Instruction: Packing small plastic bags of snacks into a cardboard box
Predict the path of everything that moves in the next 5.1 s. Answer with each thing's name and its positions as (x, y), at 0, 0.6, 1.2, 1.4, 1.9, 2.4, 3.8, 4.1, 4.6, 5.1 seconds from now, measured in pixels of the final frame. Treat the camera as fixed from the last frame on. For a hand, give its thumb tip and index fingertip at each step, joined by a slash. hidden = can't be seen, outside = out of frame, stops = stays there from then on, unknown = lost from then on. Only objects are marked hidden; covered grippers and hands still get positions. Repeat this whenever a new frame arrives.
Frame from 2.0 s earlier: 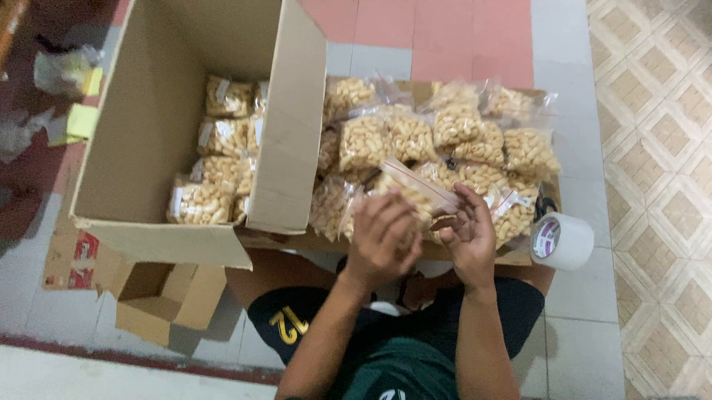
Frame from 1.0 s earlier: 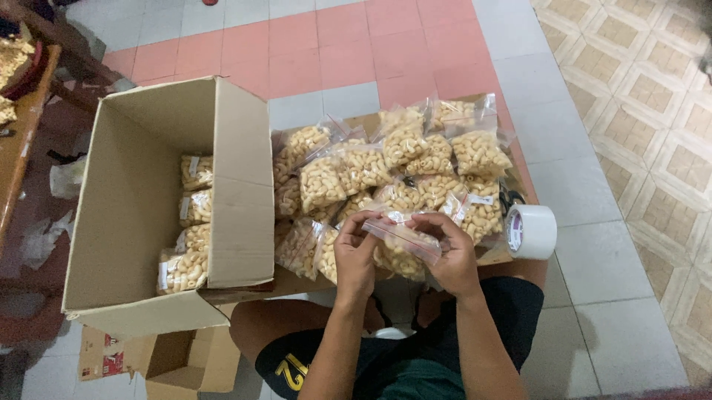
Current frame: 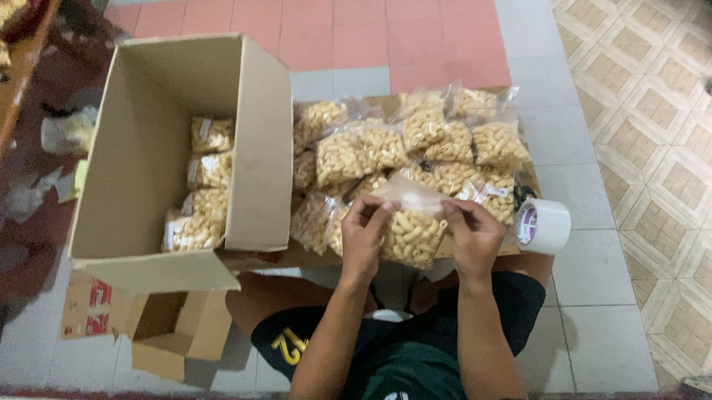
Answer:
clear snack bag with white label: (413, 228) (395, 214) (376, 228) (362, 221) (381, 209) (399, 201) (342, 123) (264, 114) (145, 151) (186, 190)
left hand: (392, 206)/(388, 206) (396, 230)/(384, 198) (380, 218)/(372, 198) (361, 207)/(357, 192) (325, 198)/(345, 192) (382, 225)/(364, 179) (222, 210)/(200, 177) (90, 195)/(60, 176) (106, 207)/(63, 192) (98, 218)/(51, 194)
right hand: (448, 202)/(447, 201) (422, 188)/(422, 188) (378, 213)/(374, 221) (363, 221)/(351, 212) (380, 242)/(396, 198) (427, 218)/(432, 186) (366, 136)/(380, 92) (299, 119)/(280, 85) (163, 151)/(140, 129) (164, 185)/(169, 171)

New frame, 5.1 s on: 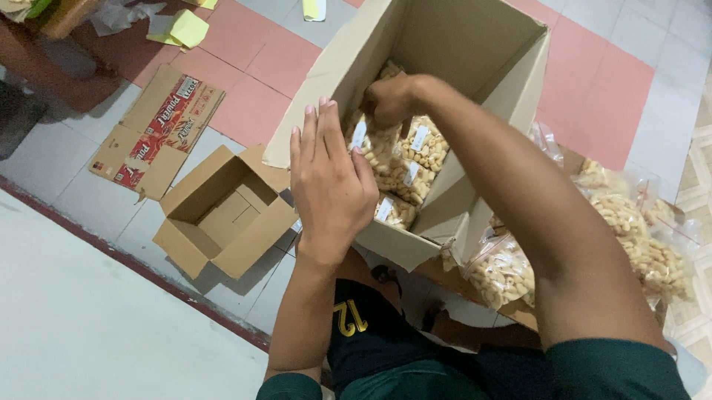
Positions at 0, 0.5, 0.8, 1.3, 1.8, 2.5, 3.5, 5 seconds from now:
clear snack bag with white label: (375, 142) (369, 144) (363, 145) (360, 153) (373, 155) stops
clear zip snack bag with white label: (556, 288) (556, 288) (556, 288) (556, 288) (556, 288) (556, 288) (575, 302) (557, 276)
left hand: (353, 151)/(334, 103) (349, 153)/(334, 102) (351, 153)/(339, 103) (352, 153)/(339, 105) (354, 160)/(340, 110) (365, 160)/(348, 116) (584, 309)/(600, 294) (626, 306)/(628, 289)
right hand: (368, 130)/(366, 113) (369, 157)/(383, 141) (369, 156)/(386, 151) (358, 165)/(372, 156) (359, 139)/(374, 123) (628, 273)/(631, 253) (681, 329)/(686, 322) (587, 310)/(603, 277)

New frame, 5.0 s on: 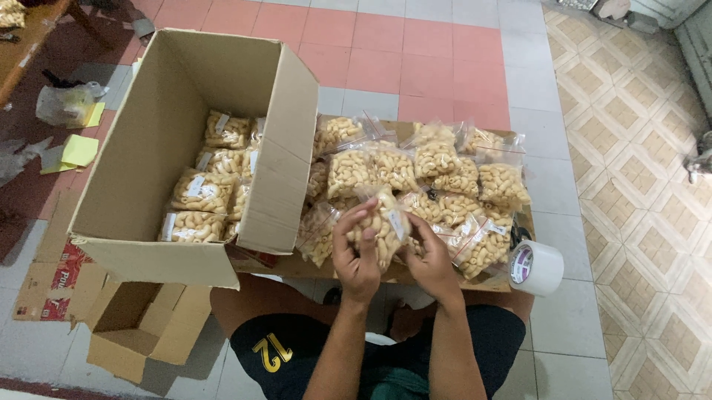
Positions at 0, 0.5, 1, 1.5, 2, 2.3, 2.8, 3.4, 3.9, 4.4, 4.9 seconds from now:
clear zip snack bag with white label: (380, 228) (400, 227) (400, 246) (410, 241) (397, 240) (393, 237) (408, 231) (401, 257) (403, 251) (398, 244) (405, 240)
left hand: (370, 227)/(367, 213) (386, 236)/(377, 217) (386, 249)/(372, 226) (402, 253)/(388, 229) (388, 254)/(379, 226) (385, 249)/(374, 221) (381, 244)/(350, 218) (383, 250)/(385, 248) (384, 248)/(378, 235) (373, 241)/(364, 235) (392, 249)/(392, 235)
right hand: (399, 245)/(400, 213) (422, 235)/(440, 210) (429, 252)/(429, 236) (440, 238)/(453, 241) (427, 240)/(435, 239) (437, 237)/(439, 231) (440, 234)/(440, 227) (412, 258)/(418, 242) (425, 251)/(440, 228) (413, 256)/(429, 225) (424, 245)/(438, 230)

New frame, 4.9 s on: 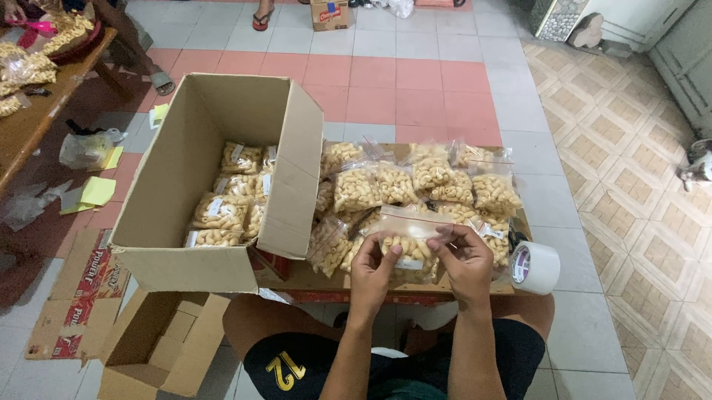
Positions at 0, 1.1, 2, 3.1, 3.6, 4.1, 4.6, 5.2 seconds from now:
clear zip snack bag with white label: (409, 241) (407, 266) (407, 236) (403, 232) (406, 230) (409, 207) (388, 173) (240, 130)
left hand: (399, 248)/(397, 236) (404, 252)/(402, 248) (394, 250)/(378, 224) (399, 256)/(371, 224) (404, 257)/(375, 223) (391, 222)/(373, 200) (368, 210)/(344, 184) (178, 188)/(165, 170)
right hand: (427, 243)/(439, 229) (407, 263)/(405, 243) (410, 266)/(422, 228) (407, 252)/(413, 240) (410, 242)/(422, 223) (411, 222)/(426, 201) (379, 192)/(399, 164) (233, 142)/(215, 110)

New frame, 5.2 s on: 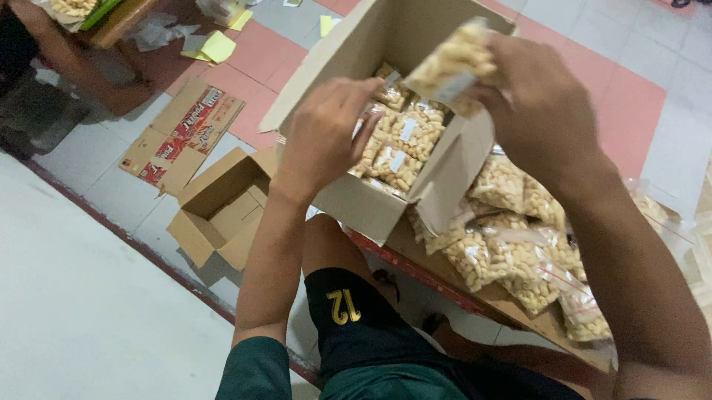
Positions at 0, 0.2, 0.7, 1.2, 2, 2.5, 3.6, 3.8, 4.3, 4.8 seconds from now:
clear zip snack bag with white label: (451, 67) (390, 73) (380, 102) (377, 106) (369, 107) (379, 106) stops
clear bag of puffed snacks: (498, 183) (498, 183) (498, 183) (498, 183) (498, 183) (498, 183) (498, 183) (498, 183) (508, 182) (537, 178)
left hand: (383, 111)/(380, 85) (359, 121)/(345, 73) (366, 119)/(342, 78) (359, 111)/(342, 76) (356, 113)/(345, 85) (359, 125)/(345, 95) (599, 261)/(617, 247) (602, 263)/(619, 248) (518, 215)/(526, 198) (549, 209)/(554, 191)
right hand: (471, 88)/(482, 39) (406, 74)/(411, 60) (380, 93)/(389, 82) (381, 121)/(392, 107) (359, 111)/(366, 113) (464, 84)/(464, 96) outside/(676, 358) outside/(709, 376) outside/(694, 365) (669, 322)/(642, 338)

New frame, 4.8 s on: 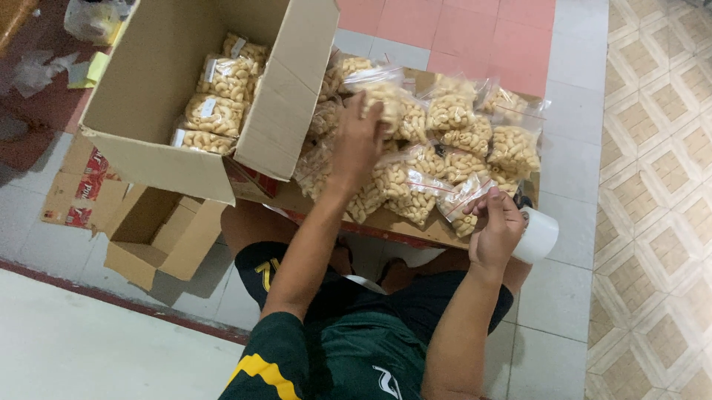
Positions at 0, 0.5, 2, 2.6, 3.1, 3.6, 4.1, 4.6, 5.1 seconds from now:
clear bag of puffed snacks: (378, 100) (376, 110) (422, 137) stops
clear zip bag of puffed snacks: (350, 70) (350, 70) (336, 74) (315, 87) (315, 87) (315, 87) (338, 94) (378, 52) (505, 93)
clear bag of puffed snacks: (324, 119) (324, 119) (324, 119) (360, 139) (373, 142) stops
left hand: (385, 124)/(382, 106) (341, 113)/(336, 73) (261, 139)/(274, 108) (263, 136)/(270, 115) (259, 136)/(267, 118) (261, 137)/(269, 117) (261, 138)/(271, 115) (261, 137)/(271, 110) (267, 128)/(271, 106)
right hand: (496, 189)/(483, 210) (362, 131)/(376, 126) (339, 138)/(333, 109) (375, 171)/(356, 134) (312, 167)/(315, 166) (402, 95)/(418, 72) (343, 108)/(341, 91) (407, 84)/(410, 52) (521, 128)/(539, 98)

